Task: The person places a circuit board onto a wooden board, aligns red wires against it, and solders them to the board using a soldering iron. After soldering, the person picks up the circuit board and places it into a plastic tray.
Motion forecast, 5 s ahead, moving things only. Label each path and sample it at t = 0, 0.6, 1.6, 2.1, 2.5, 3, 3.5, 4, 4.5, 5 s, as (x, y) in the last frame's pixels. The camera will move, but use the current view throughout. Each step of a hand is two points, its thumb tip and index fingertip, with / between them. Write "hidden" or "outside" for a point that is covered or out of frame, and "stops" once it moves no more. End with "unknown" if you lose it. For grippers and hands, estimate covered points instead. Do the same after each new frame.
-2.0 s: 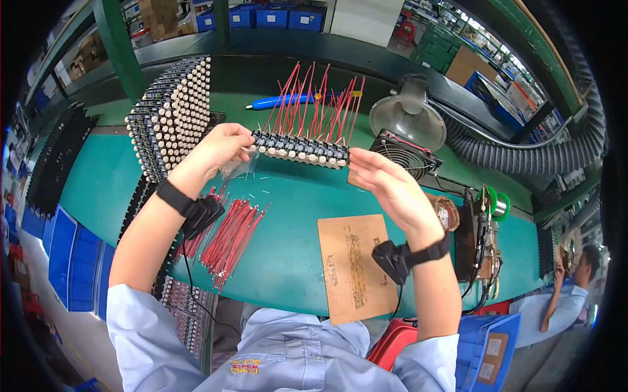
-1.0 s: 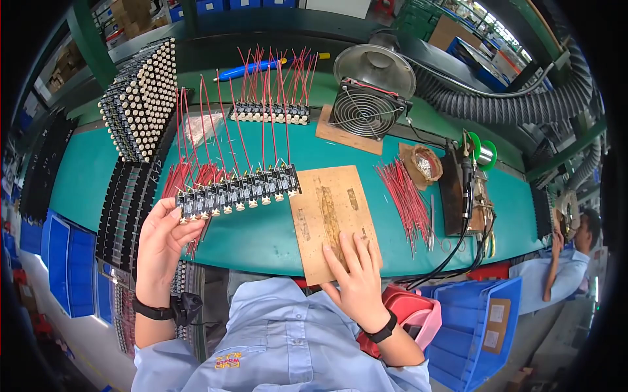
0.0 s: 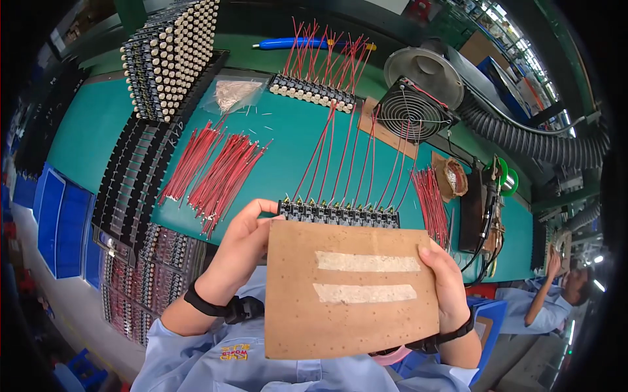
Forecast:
circuit board strip with red wires: (339, 216) hidden hidden hidden hidden hidden hidden hidden (347, 198) (339, 211)
thin wooden board: (349, 289) (346, 269) (352, 267) (353, 255) (350, 245) (348, 236) (344, 221) (331, 188) (360, 210) (350, 209)
left hand: (277, 218)/(280, 212) (290, 226)/(295, 219) (287, 233)/(290, 221) (286, 233)/(289, 221) (285, 236)/(286, 227) (290, 231)/(292, 218) (307, 234)/(303, 204) (301, 208)/(297, 174) (341, 242)/(354, 228) (333, 259)/(349, 239)
right hand: (424, 247)/(408, 235) (406, 245)/(400, 232) (413, 237)/(413, 238) (413, 228)/(419, 229) (407, 221)/(414, 221) (403, 217)/(410, 217) (404, 207)/(411, 205) (430, 207)/(441, 204) (377, 279)/(389, 271) (365, 273)/(374, 263)

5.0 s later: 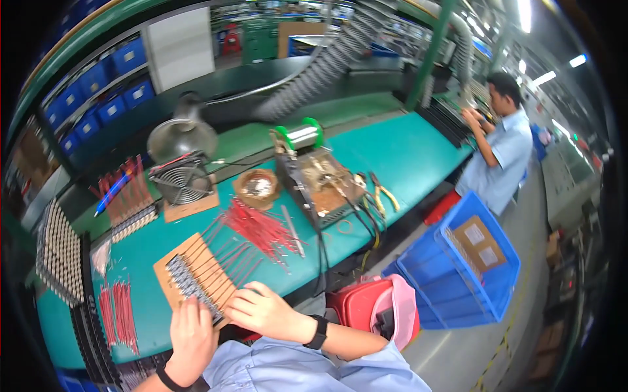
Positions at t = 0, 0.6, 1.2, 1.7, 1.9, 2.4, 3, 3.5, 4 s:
soldering iron: (292, 174) (292, 174) (292, 174) (304, 156) (293, 188) (271, 237) (217, 258) stops
left hand: (211, 325)/(203, 306) (226, 331)/(202, 302) (238, 330)/(214, 302) (225, 327)/(205, 301) (219, 325)/(205, 300) (214, 324)/(204, 305) (207, 316)/(204, 308) (216, 322)/(207, 309) unknown
right hand: (237, 320)/(230, 309) (238, 321)/(232, 311) (264, 234)/(256, 222) (325, 170)/(311, 166) (317, 201)/(320, 185) (297, 236)/(289, 231) (223, 283)/(242, 255) (226, 281)/(231, 253) (219, 277)/(242, 253)

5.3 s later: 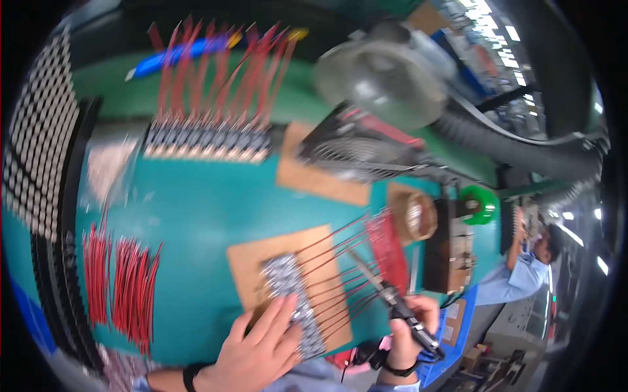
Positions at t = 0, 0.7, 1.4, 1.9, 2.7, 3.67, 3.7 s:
soldering iron: (392, 299) (386, 304) (374, 310) (359, 312) (359, 311) (441, 280) (442, 283)
left hand: (297, 354)/(294, 330) (291, 352)/(292, 319) (294, 356)/(291, 323) (287, 347)/(290, 325) (293, 351)/(290, 324) (287, 344)/(290, 324) (286, 343)/(290, 324)
right hand: (389, 323)/(411, 299) (377, 325)/(397, 304) (372, 336)/(395, 312) (358, 343)/(382, 315) (358, 343)/(381, 314) (434, 292)/(450, 285) (432, 293)/(448, 285)

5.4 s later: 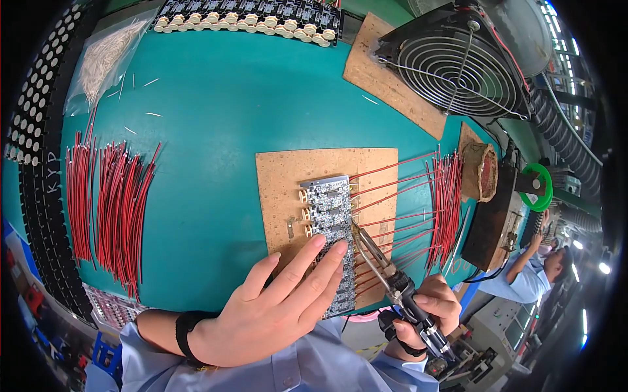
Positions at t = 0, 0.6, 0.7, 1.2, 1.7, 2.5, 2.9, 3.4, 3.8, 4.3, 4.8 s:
soldering iron: (400, 287) (405, 296) (402, 299) (400, 295) (400, 297) (457, 285) (463, 290) (396, 309) (394, 306) (392, 309) (453, 295)
right hand: (383, 327)/(419, 298) (393, 335)/(427, 307) (388, 335)/(422, 309) (383, 332)/(418, 304) (384, 334)/(418, 306) (441, 301)/(464, 289) (464, 292)/(478, 281) (381, 341)/(413, 317) (378, 343)/(411, 314) (376, 347)/(410, 318) (439, 311)/(463, 293)

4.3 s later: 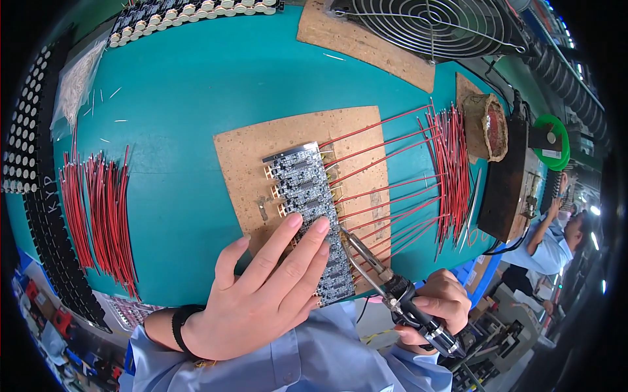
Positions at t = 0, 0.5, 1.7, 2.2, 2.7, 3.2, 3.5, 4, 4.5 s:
soldering iron: (398, 292) (467, 273) (399, 305) (399, 305) (408, 309) (399, 309) stops
right hand: (382, 336)/(419, 302) (452, 294)/(479, 271) (384, 334)/(414, 315) (384, 335)/(414, 316) (391, 343)/(425, 321) (381, 353)/(418, 320) (381, 353)/(418, 320) (384, 341)/(414, 324) (384, 338)/(414, 320)

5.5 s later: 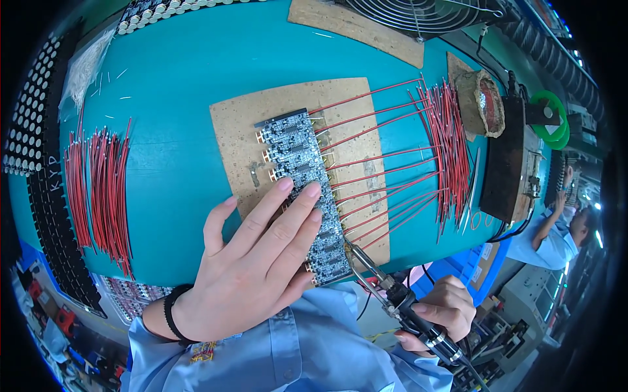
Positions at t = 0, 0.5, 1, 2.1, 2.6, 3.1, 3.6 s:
soldering iron: (400, 299) (398, 299) (397, 298) (399, 300) (403, 298) (500, 202) (512, 220)
right hand: (389, 332)/(418, 308) (384, 343)/(418, 308) (384, 337)/(417, 306) (384, 343)/(419, 310) (395, 335)/(426, 307) (494, 234)/(510, 206) (510, 246)/(514, 218)

